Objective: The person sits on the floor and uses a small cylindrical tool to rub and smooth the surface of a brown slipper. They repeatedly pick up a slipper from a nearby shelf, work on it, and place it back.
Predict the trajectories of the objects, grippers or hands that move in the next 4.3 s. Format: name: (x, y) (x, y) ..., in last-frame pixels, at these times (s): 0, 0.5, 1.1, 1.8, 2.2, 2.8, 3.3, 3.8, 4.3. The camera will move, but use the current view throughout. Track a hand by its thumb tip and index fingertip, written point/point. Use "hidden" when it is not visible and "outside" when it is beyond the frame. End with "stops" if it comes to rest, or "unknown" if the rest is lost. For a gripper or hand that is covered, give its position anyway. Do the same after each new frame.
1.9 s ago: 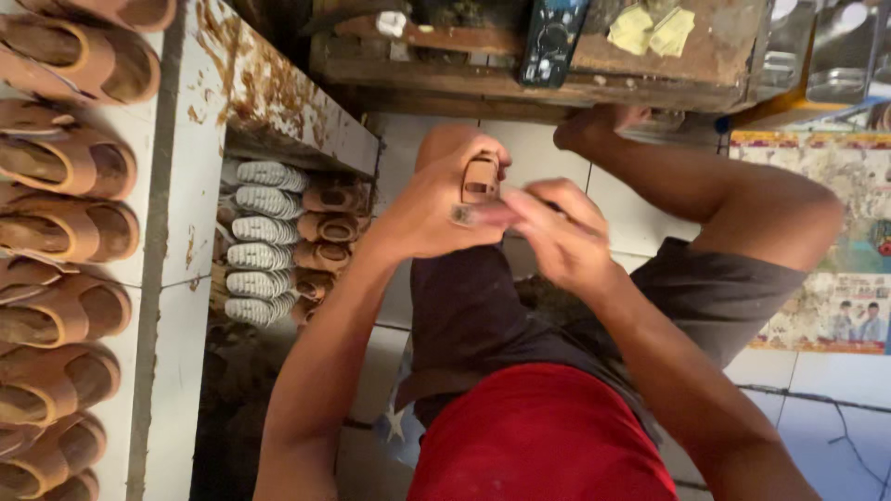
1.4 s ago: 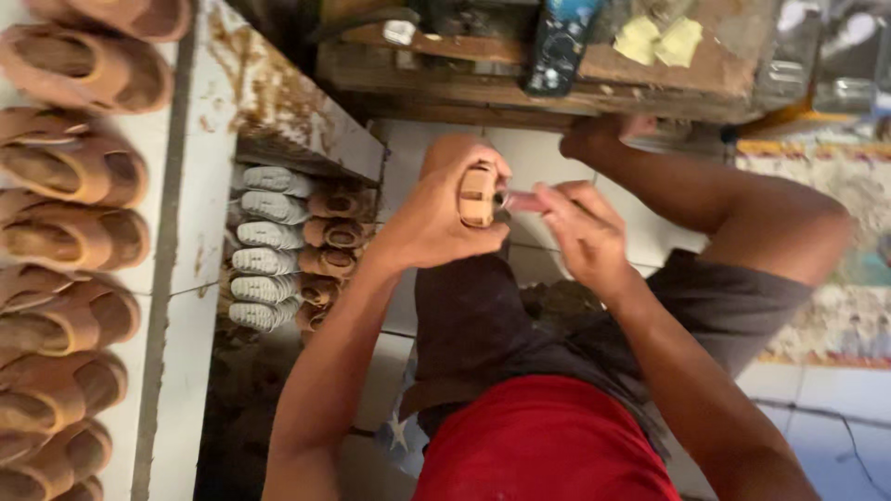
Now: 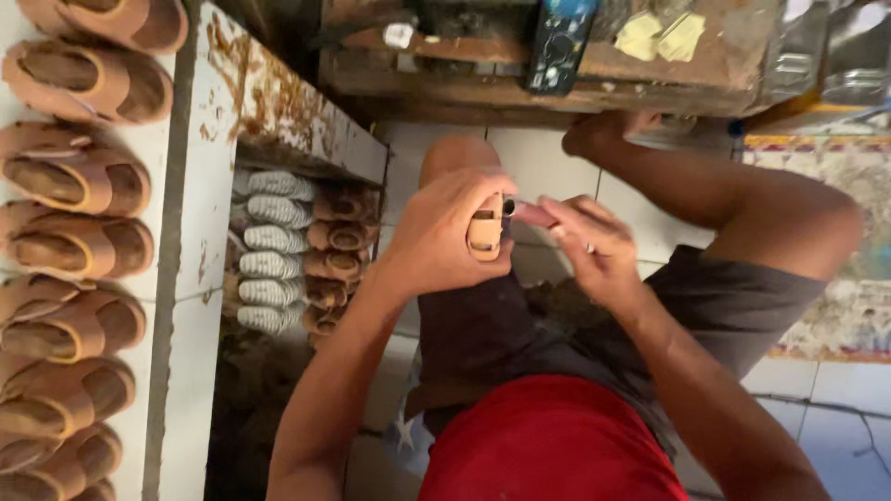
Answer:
reddish cylindrical tube tool: (535, 214) (561, 182) (588, 172) (529, 276) (538, 241) (550, 213) (522, 229) (488, 254) (497, 243)
small tan strapped sandal: (484, 225) (559, 294) (492, 225) (491, 219) (478, 215) (462, 201) stops
left hand: (510, 242)/(512, 190) (573, 308)/(594, 243) (477, 189)/(499, 179) (471, 179)/(492, 181) (457, 178)/(486, 172) (444, 184)/(426, 158) (447, 169)/(432, 145) stops
right hand: (551, 231)/(539, 200) (558, 242)/(545, 218) (594, 206)/(595, 164) (542, 269)/(545, 252) (553, 251)/(550, 226) (566, 235)/(562, 205) (536, 240)/(527, 214) (522, 253)/(512, 232) (519, 246)/(506, 222)

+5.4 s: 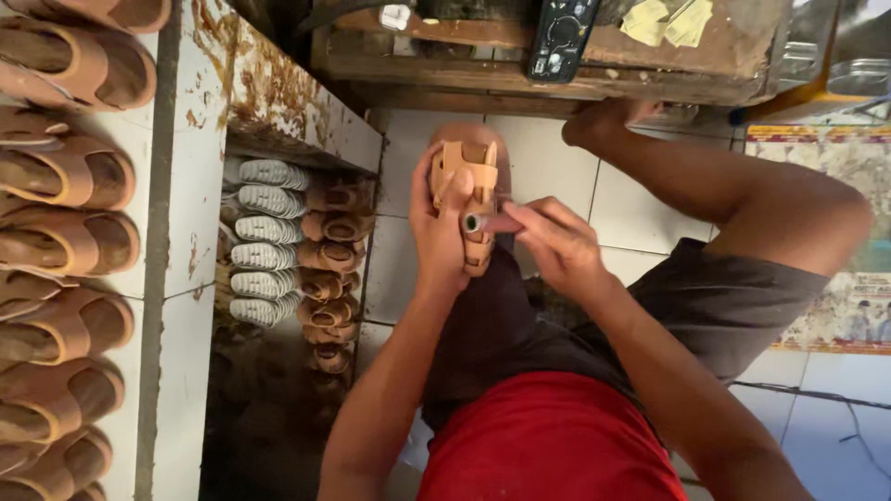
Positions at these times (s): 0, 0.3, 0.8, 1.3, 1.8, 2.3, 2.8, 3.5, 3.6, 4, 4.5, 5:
reddish cylindrical tube tool: (496, 223) (484, 227) (499, 220) (555, 184) (560, 191) (558, 206) (568, 203) (571, 209) (567, 216) (600, 196) (555, 250) (548, 267)
small tan strapped sandal: (471, 203) (468, 203) (471, 204) (469, 206) (466, 209) (467, 212) (469, 213) (505, 244) (504, 245) (504, 220) (491, 206) (490, 210)
left hand: (459, 173)/(443, 143) (458, 175)/(441, 140) (464, 178)/(447, 147) (467, 180)/(448, 144) (457, 184)/(443, 149) (460, 190)/(447, 148) (463, 191)/(453, 148) (530, 250)/(524, 191) (527, 254)/(526, 192) (416, 178)/(485, 165) (441, 177)/(464, 145) (451, 183)/(473, 153)
right hand: (522, 232)/(513, 205) (520, 238)/(512, 211) (525, 233)/(515, 205) (567, 208)/(556, 183) (567, 216)/(558, 191) (548, 231)/(543, 210) (557, 225)/(542, 213) (553, 234)/(539, 230) (548, 240)/(538, 246) (560, 233)/(550, 224) (529, 244)/(546, 195) (532, 247)/(543, 203)

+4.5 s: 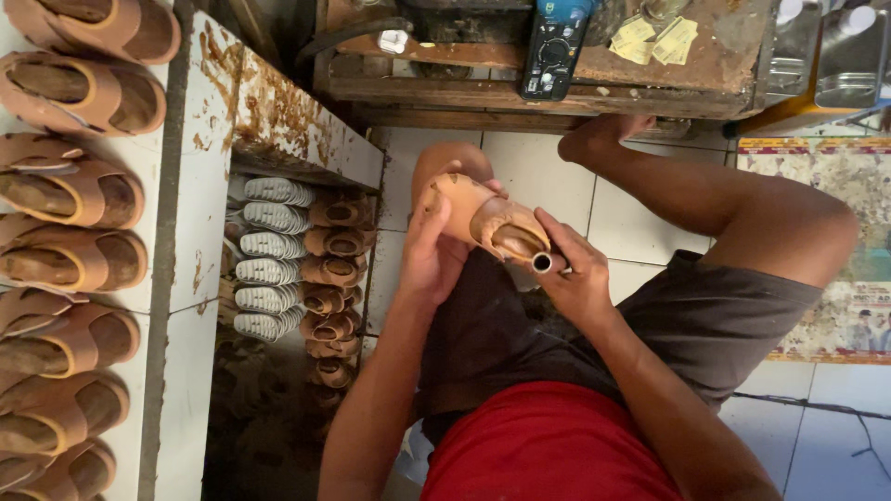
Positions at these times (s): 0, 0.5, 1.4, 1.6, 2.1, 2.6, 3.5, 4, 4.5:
reddish cylindrical tube tool: (551, 263) (545, 279) (535, 298) (538, 299) (608, 286) (653, 213) (582, 220) (623, 209) hidden
small tan strapped sandal: (487, 220) (487, 224) (486, 233) (484, 235) (525, 239) (528, 278) (521, 303) (286, 353) (301, 376)
left hand: (438, 193)/(460, 162) (447, 199)/(469, 170) (458, 218)/(463, 189) (456, 217)/(465, 191) (491, 243)/(479, 212) (435, 289)/(471, 253) (480, 283)/(502, 240) (277, 368)/(272, 346) (280, 375)/(280, 382)
right hand: (527, 257)/(541, 209) (530, 260)/(539, 217) (537, 274)/(540, 224) (536, 272)/(540, 228) (553, 273)/(575, 229) (596, 255)/(568, 214) (556, 232)/(544, 226) (589, 223)/(585, 216) (599, 236)/(582, 235)

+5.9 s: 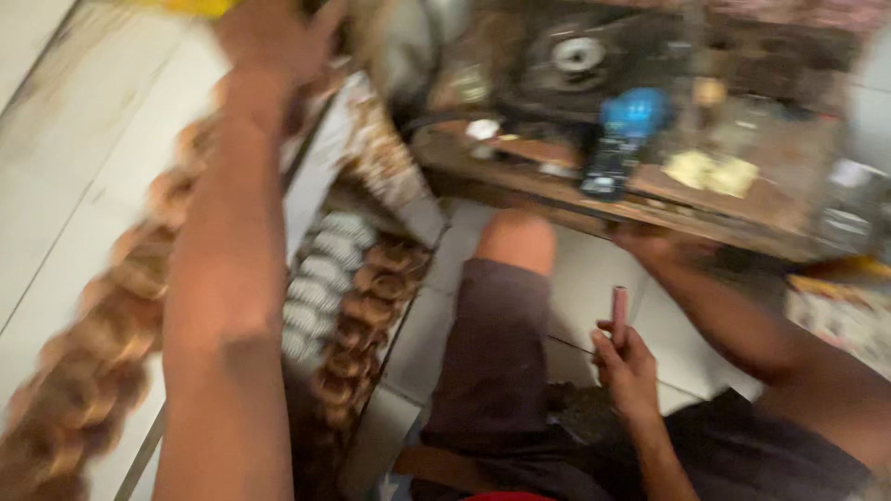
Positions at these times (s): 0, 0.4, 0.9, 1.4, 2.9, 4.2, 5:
reddish cylindrical tube tool: (618, 317) (617, 313) (614, 318) (510, 297) (580, 293) (555, 274) (554, 285)
small tan strapped sandal: hidden (274, 42) (480, 275) (514, 265) (523, 274) (515, 281) (518, 289)
left hand: (361, 13)/(288, 26) (303, 31)/outside (448, 245)/(486, 229) (522, 240)/(522, 211) (527, 241)/(531, 213) (507, 244)/(524, 244) (548, 312)/(562, 247)
right hand: (597, 324)/(595, 320) (606, 319)/(592, 317) (624, 338)/(603, 323) (545, 324)/(543, 292) (587, 319)/(592, 286) (566, 302)/(569, 272) (577, 313)/(580, 281)

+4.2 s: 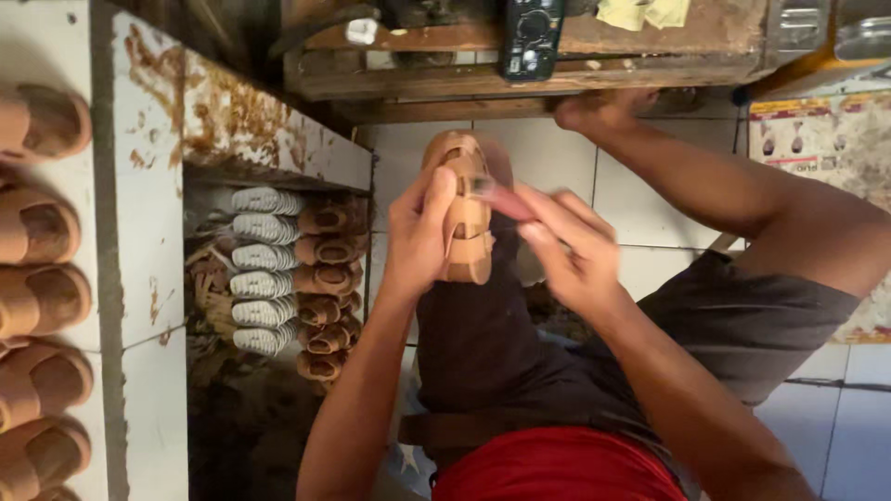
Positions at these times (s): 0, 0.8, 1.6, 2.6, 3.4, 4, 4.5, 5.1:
reddish cylindrical tube tool: (504, 200) (507, 212) (493, 214) (501, 197) (516, 214) (501, 232) (518, 232) (533, 253)
small tan strapped sandal: (465, 209) (472, 223) (474, 226) (468, 190) (467, 214) (475, 222) (480, 237) (484, 252)
left hand: (440, 178)/(460, 168) (508, 244)/(503, 164) (502, 245)/(500, 169) (496, 236)/(487, 149) (498, 251)/(492, 173) (501, 244)/(493, 169) (500, 250)/(501, 184) (499, 260)/(502, 207)
right hand: (524, 227)/(519, 194) (540, 235)/(534, 200) (539, 230)/(531, 198) (528, 209)/(521, 176) (533, 234)/(525, 201) (539, 235)/(532, 205) (542, 239)/(535, 208) (551, 255)/(545, 222)

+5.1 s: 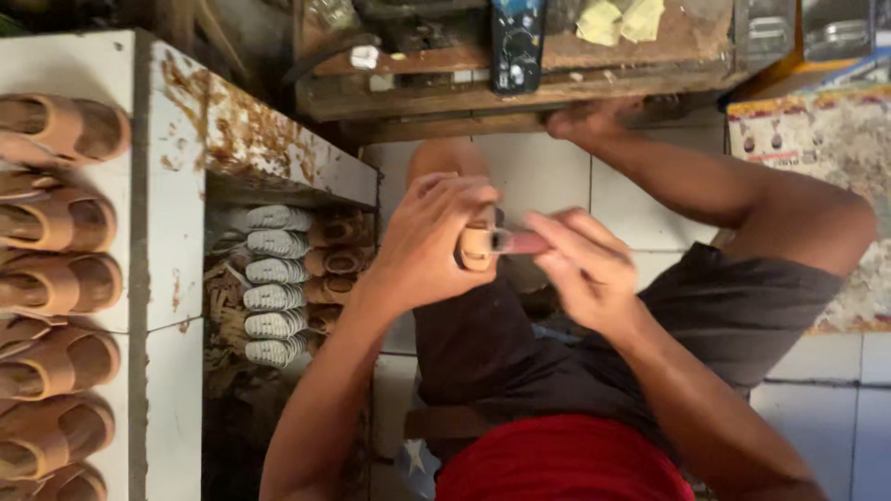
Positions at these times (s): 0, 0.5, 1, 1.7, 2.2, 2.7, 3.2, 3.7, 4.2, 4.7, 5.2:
reddish cylindrical tube tool: (522, 242) (535, 183) (578, 195) (574, 282) (542, 286) (573, 268) (538, 308) (550, 284) (587, 232) (475, 248) (514, 229)
small tan strapped sandal: (476, 241) (568, 279) (507, 239) (494, 231) (495, 235) (482, 234) (503, 237) (487, 242) (455, 240) stops
left hand: (491, 250)/(489, 196) (586, 303)/(576, 219) (470, 207)/(501, 190) (489, 189)/(479, 174) (483, 193)/(476, 179) (481, 201)/(462, 170) (498, 215)/(472, 165) (489, 217)/(472, 167) (438, 214)/(425, 173) (439, 194)/(427, 167) (449, 195)/(435, 170)
right hand: (540, 244)/(532, 211) (548, 231)/(540, 209) (584, 230)/(578, 195) (578, 280)/(578, 256) (569, 283)/(565, 259) (577, 280)/(572, 250) (572, 296)/(572, 271) (562, 296)/(562, 269) (600, 253)/(597, 223) (510, 248)/(495, 223) (529, 239)/(516, 211)

